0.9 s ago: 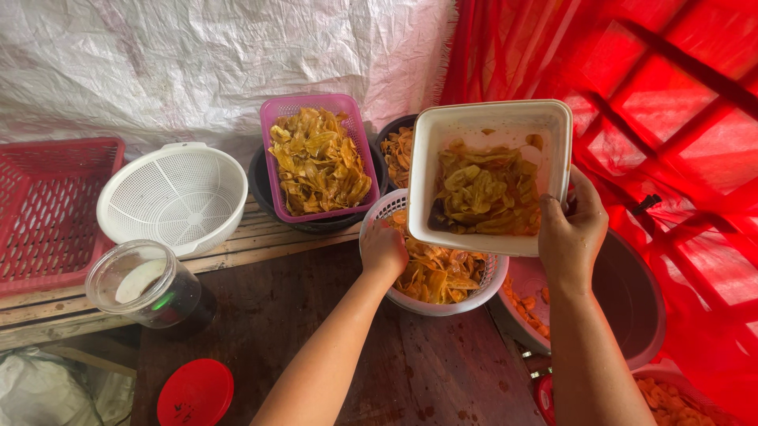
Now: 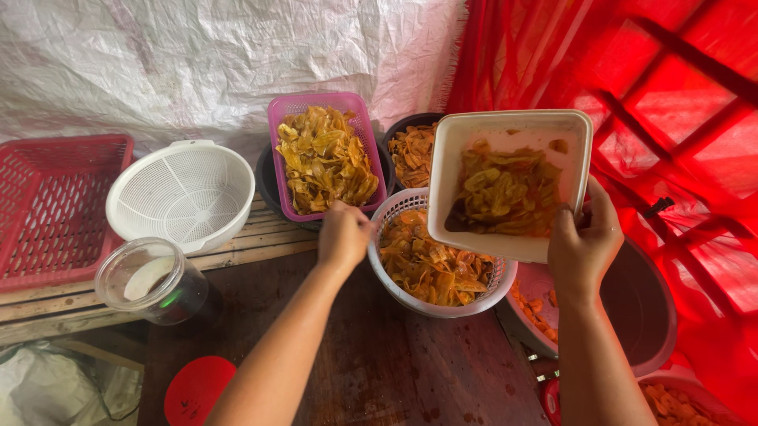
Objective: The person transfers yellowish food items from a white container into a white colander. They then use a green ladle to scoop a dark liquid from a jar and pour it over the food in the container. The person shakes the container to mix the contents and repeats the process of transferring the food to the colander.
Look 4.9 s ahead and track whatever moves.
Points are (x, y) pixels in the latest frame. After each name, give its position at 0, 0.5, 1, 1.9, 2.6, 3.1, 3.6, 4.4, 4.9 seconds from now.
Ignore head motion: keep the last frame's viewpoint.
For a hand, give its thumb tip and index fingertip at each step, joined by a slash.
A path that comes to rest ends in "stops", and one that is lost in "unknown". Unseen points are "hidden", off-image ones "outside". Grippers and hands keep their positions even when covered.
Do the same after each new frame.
white square SkyFlakes cracker container: (509, 185) (508, 178) (490, 175) (516, 183) (518, 182) (523, 179) (542, 162) (308, 301) (306, 300)
left hand: (372, 224)/(365, 227) (294, 239)/(287, 234) (288, 249)/(281, 225) (373, 214)/(367, 211) (380, 224)/(378, 222) (377, 227)/(367, 211) (355, 194)/(347, 187) (257, 284)/(257, 273) (271, 272)/(240, 246)
right hand: (565, 209)/(579, 175) (526, 235)/(510, 205) (514, 235)/(491, 213) (544, 233)/(528, 209) (544, 237)/(532, 215) (555, 241)/(533, 218) (578, 217)/(618, 170) (583, 290)/(587, 281) (614, 274)/(642, 275)

